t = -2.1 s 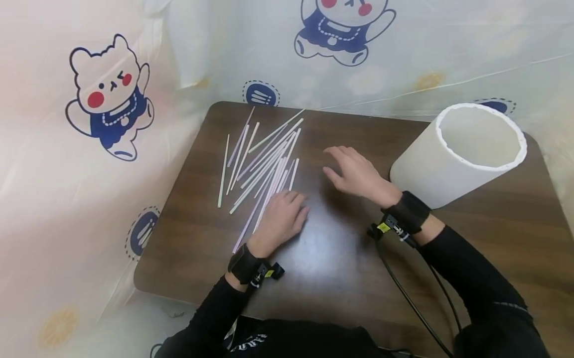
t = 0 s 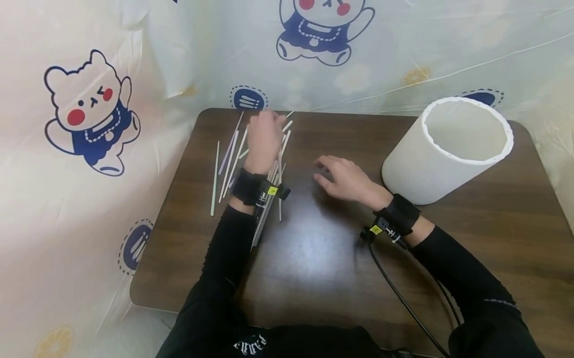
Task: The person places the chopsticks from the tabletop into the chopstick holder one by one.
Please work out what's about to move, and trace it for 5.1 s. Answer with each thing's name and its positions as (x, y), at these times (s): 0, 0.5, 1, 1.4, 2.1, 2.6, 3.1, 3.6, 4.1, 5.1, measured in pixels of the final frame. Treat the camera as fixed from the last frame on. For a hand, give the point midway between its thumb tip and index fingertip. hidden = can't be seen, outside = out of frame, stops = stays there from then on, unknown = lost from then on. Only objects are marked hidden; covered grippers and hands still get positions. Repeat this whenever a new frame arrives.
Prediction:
white chopstick: (280, 175) (298, 113) (337, 110) (369, 98) (464, 92) (448, 116) (445, 132) (456, 138) (442, 140) (442, 140)
left hand: (281, 117) (287, 48) (333, 60) (367, 49) (480, 52) (460, 81) (458, 105) (456, 131) (438, 129) (292, 129)
right hand: (313, 171) (320, 143) (338, 141) (368, 121) (454, 117) (442, 144) (450, 140) (459, 130) (470, 121) (366, 179)

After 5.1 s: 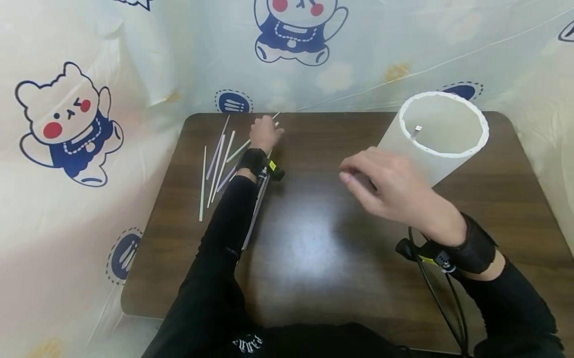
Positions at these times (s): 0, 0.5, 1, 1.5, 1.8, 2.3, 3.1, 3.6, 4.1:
white chopstick: (265, 164) (265, 164) (262, 161) (261, 119) (282, 115) (327, 144) (351, 141) (391, 109) (404, 117)
left hand: (277, 129) (275, 133) (267, 121) (256, 64) (278, 46) (330, 96) (344, 113) (377, 97) (399, 93)
right hand: (342, 176) (334, 195) (340, 189) (342, 183) (341, 174) (336, 174) (356, 166) (403, 120) (418, 115)

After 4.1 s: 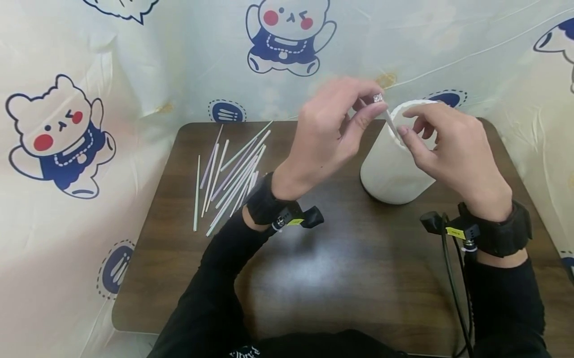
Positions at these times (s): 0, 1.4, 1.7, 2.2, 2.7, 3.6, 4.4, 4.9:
white chopstick: (391, 123) (405, 144) stops
purple chopstick: hidden (255, 206) (255, 206) (255, 206) (255, 206) (256, 209) (255, 180) (272, 170)
left hand: (386, 101) (408, 139) (403, 138) (306, 138) (253, 222) (239, 253) (231, 186) (245, 170)
right hand: (405, 122) (440, 125) (443, 124) (410, 138) (350, 174) (337, 185) (340, 180) (338, 176)

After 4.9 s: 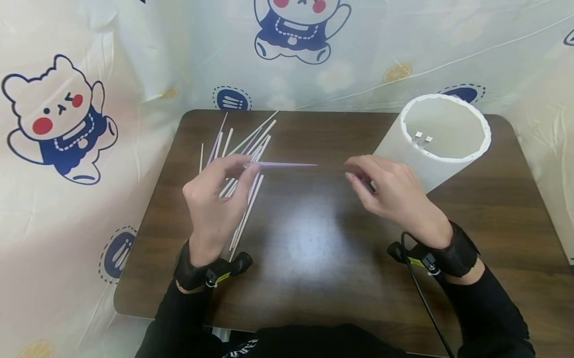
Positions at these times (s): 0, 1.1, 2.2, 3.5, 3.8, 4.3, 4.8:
purple chopstick: (279, 164) (390, 118) (419, 126) (413, 136) stops
left hand: (251, 163) (376, 115) (431, 106) (357, 122) (281, 142) (263, 178) (260, 181)
right hand: (347, 172) (401, 123) (451, 116) (448, 123) (403, 147) (353, 187) (340, 200)

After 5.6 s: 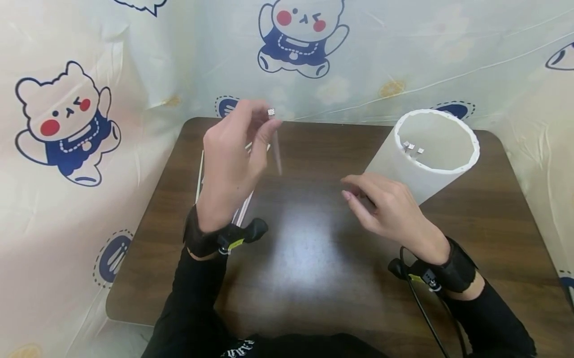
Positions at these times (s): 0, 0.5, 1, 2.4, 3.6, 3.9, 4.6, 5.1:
white chopstick: (275, 145) (325, 174) (358, 165) (406, 137) (406, 152) hidden hidden hidden
left hand: (272, 117) (311, 165) (346, 165) (409, 123) (397, 141) (357, 149) (258, 175) (262, 177)
right hand: (343, 190) (340, 188) (367, 167) (421, 129) (427, 133) (419, 139) (344, 193) (344, 200)

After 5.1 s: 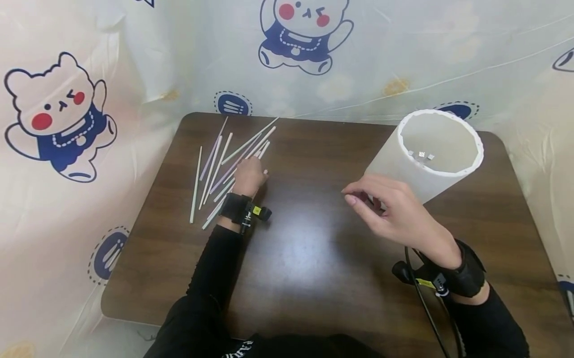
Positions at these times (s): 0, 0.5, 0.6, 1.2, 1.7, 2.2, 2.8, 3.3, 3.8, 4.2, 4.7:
pale pink chopstick: (246, 204) (256, 180) (262, 168) (314, 160) (335, 188) (380, 164) (414, 143) (413, 148) (412, 154) stops
left hand: (262, 175) (266, 137) (270, 126) (305, 145) (327, 187) (371, 181) (418, 140) (420, 137) (414, 145) (396, 144) (278, 160)
right hand: (346, 202) (349, 194) (349, 190) (339, 176) (342, 193) (383, 152) (409, 145) (429, 141) (436, 144) (434, 148) (384, 177)

